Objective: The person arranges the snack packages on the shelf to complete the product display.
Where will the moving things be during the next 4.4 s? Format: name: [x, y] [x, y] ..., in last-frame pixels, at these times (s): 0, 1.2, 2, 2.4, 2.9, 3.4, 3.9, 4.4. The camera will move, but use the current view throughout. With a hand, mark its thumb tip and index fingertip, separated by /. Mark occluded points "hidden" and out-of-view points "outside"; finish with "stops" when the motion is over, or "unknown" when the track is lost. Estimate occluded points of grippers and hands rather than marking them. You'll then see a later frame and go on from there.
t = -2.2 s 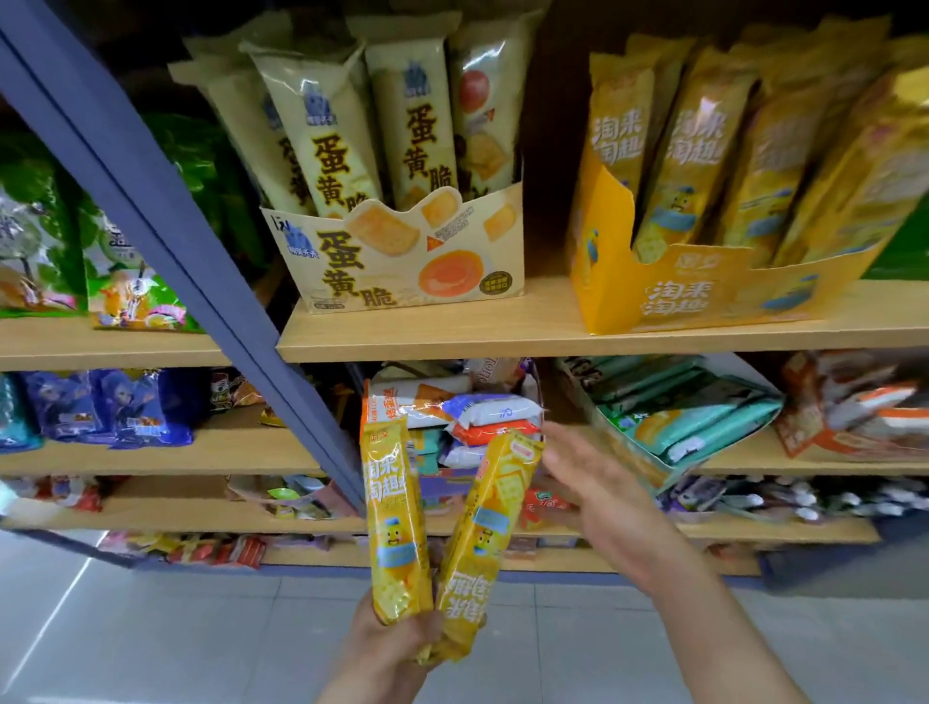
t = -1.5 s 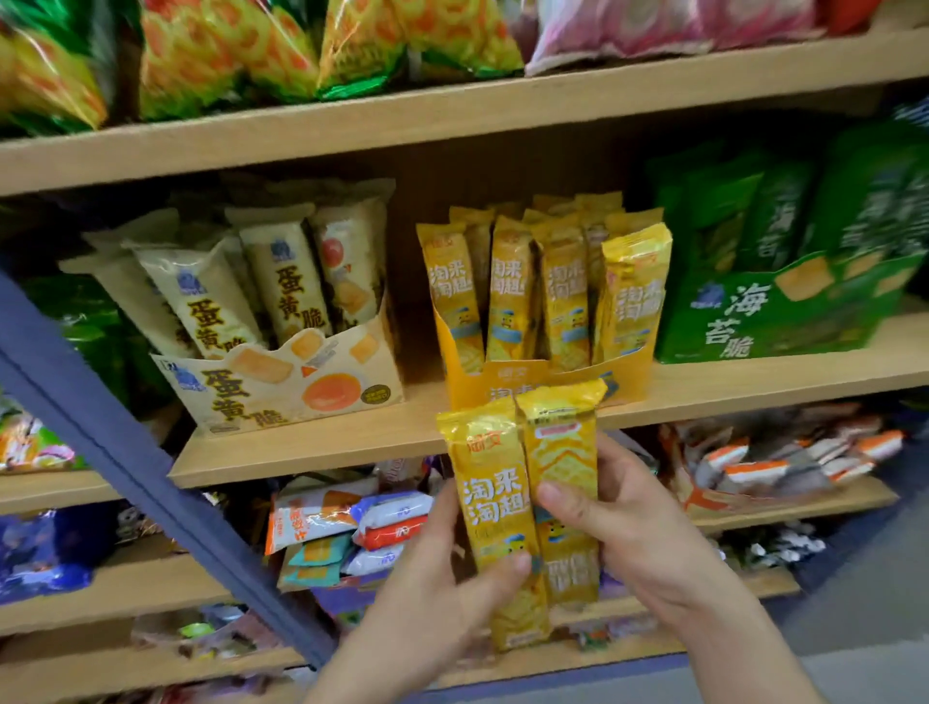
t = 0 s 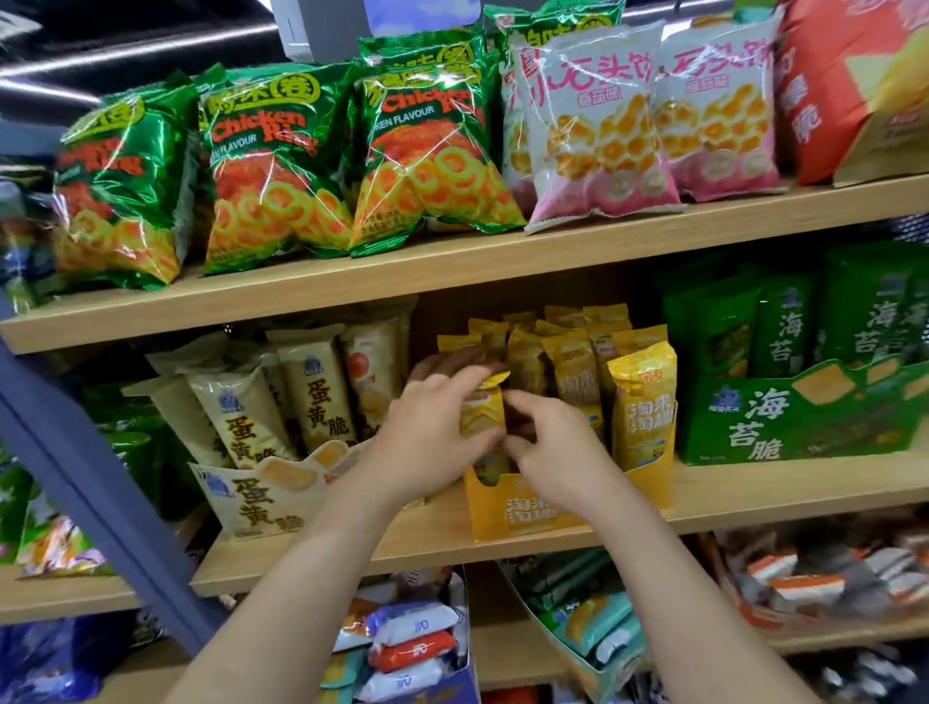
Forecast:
pair of teal snack packs: [343, 675] [343, 675] [343, 675] [343, 675] [343, 675] [327, 677] outside outside
left hand: [504, 424]/[492, 369] [498, 425]/[505, 342] [582, 396]/[582, 357] [533, 474]/[552, 440] outside/[313, 663] [306, 695]/[333, 646] outside outside
right hand: [501, 429]/[482, 394] [570, 393]/[577, 337] [612, 409]/[652, 353] [617, 413]/[665, 336] [426, 647]/[426, 596] outside/[383, 655] [369, 673]/[393, 620] outside

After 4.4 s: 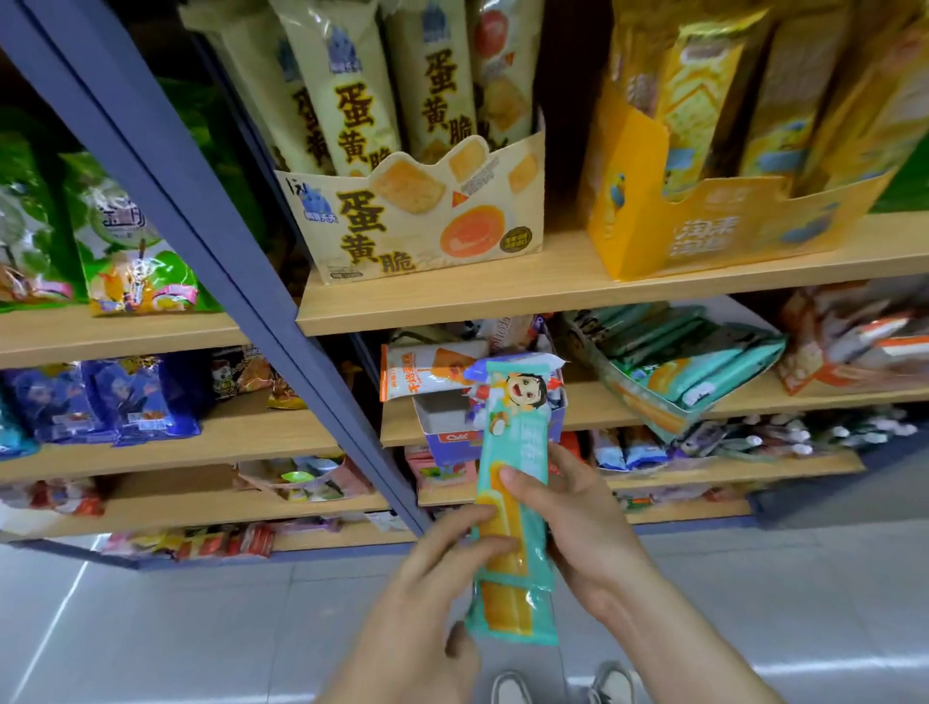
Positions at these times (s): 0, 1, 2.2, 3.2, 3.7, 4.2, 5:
pair of teal snack packs: [514, 501] [740, 466] [773, 417] [740, 390] [724, 388] hidden hidden
green seaweed crisp pack: hidden [774, 350] [774, 350] [796, 348] [920, 315] outside outside
green seaweed crisp display box: [909, 181] [909, 181] [909, 181] [909, 181] [909, 181] [909, 181] outside
left hand: [461, 622]/[520, 540] [758, 469]/[747, 421] [683, 407]/[667, 391] [683, 388]/[668, 380] [667, 407]/[678, 397] [801, 379]/[879, 357] outside
right hand: [496, 477]/[502, 446] [726, 455]/[719, 429] [778, 399]/[779, 393] [751, 361]/[774, 337] [738, 349]/[759, 333] outside outside

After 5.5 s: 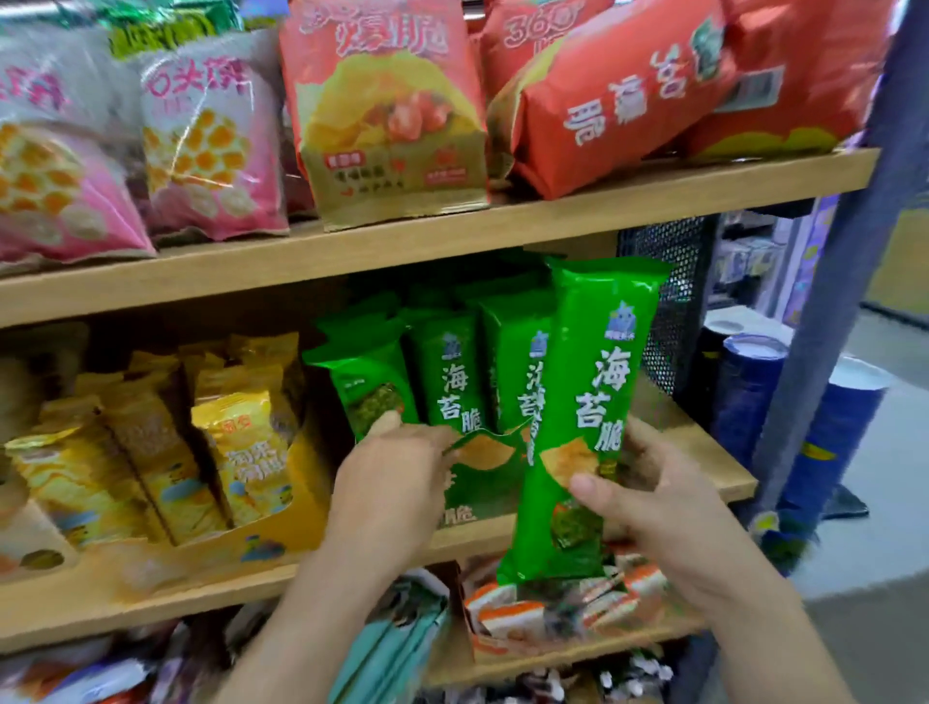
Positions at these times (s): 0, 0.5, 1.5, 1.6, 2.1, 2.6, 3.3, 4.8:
green seaweed crisp pack: [584, 421] [613, 318] [453, 411] [454, 407] [398, 420] [427, 419] [441, 439] [464, 390]
green seaweed crisp display box: [486, 479] [500, 532] [507, 541] [507, 541] [507, 541] [507, 541] [507, 541] [504, 497]
left hand: [448, 451]/[454, 450] [445, 484]/[424, 480] [475, 427]/[455, 283] [476, 415]/[452, 284] [407, 438]/[374, 323] [449, 461]/[417, 307] [459, 492]/[409, 363] [469, 516]/[421, 388]
right hand: [572, 521]/[558, 437] [494, 422]/[534, 345] [536, 358]/[524, 297] [581, 340]/[556, 295] [427, 381]/[433, 332] [471, 366]/[469, 363] [487, 359]/[416, 308] [520, 479]/[533, 393]

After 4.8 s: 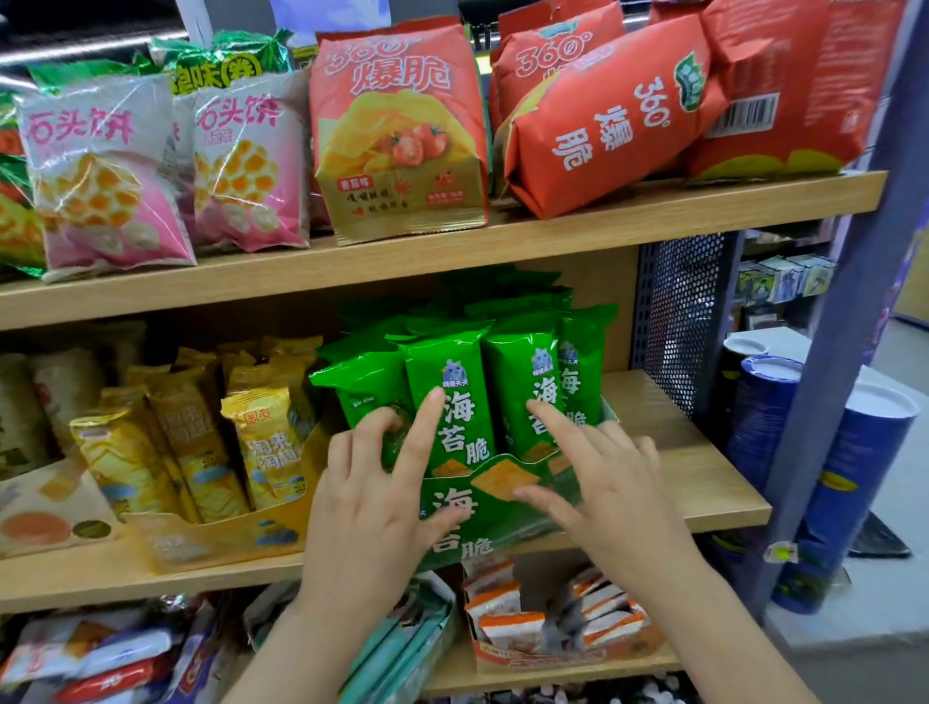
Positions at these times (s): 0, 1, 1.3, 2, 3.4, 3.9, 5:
green seaweed crisp display box: [501, 501] [550, 450] stops
stack of teal snack packs: hidden [393, 662] [393, 662] [413, 672] [397, 691] [392, 700] outside
left hand: [464, 516]/[423, 391] [319, 666]/[335, 654] outside/[328, 657] outside/[360, 657] [352, 665]/[368, 663] [373, 667]/[387, 632] [398, 671]/[383, 673]
right hand: [513, 483]/[532, 402] [444, 588]/[432, 566] outside/[394, 666] outside [397, 685]/[415, 645] [362, 664]/[372, 645] outside

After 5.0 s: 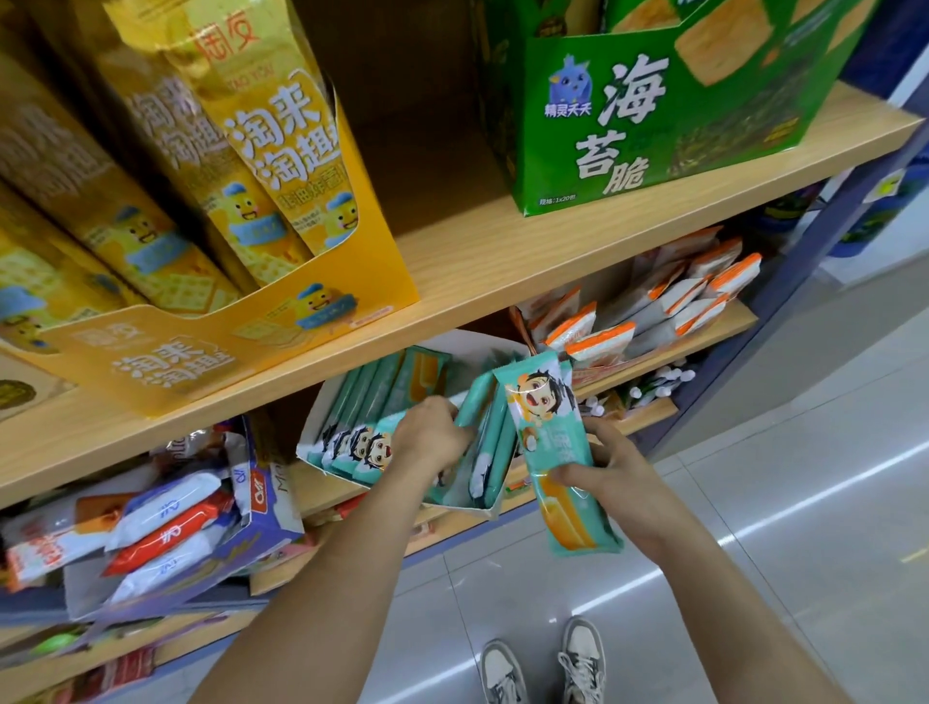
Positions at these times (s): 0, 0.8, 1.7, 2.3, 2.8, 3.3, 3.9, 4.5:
stack of teal snack packs: [559, 453] [528, 390] [423, 435] [439, 438] [441, 426] [455, 415] [450, 409] [450, 409]
left hand: [475, 424]/[458, 430] [449, 440]/[422, 410] [398, 432]/[385, 404] [453, 412]/[400, 393] [436, 433]/[406, 392] [424, 412]/[403, 407] [384, 421]/[391, 417] [409, 421]/[388, 429]
right hand: [550, 475]/[557, 427] [522, 447]/[519, 361] [462, 408]/[414, 395] [449, 402]/[425, 373] [478, 412]/[441, 404] [480, 420]/[465, 392] [429, 433]/[413, 406] [432, 444]/[415, 404]

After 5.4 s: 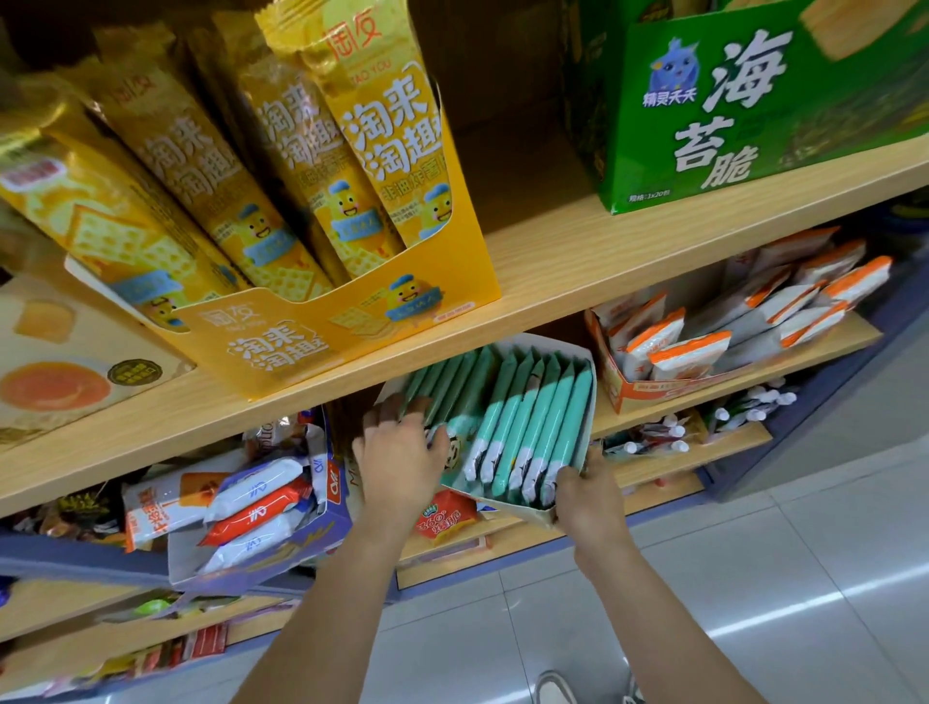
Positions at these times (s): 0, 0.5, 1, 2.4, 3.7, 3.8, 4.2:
white and orange snack pack: [177, 498] [177, 498] [177, 498] [177, 498] [232, 552] [248, 540] [277, 517]
beige egg-yolk crisp pack: hidden hidden hidden hidden [185, 483] [177, 489] outside
left hand: [441, 423]/[419, 422] [421, 488]/[429, 409] [480, 478]/[471, 444] [171, 548]/[162, 487] [143, 502]/[141, 524] [130, 510]/[133, 511] outside
right hand: [567, 475]/[563, 445] [482, 506]/[523, 487] [569, 442]/[572, 430] [224, 576]/[190, 476] [220, 539]/[244, 465] [220, 536]/[259, 457] [245, 511]/[278, 463]

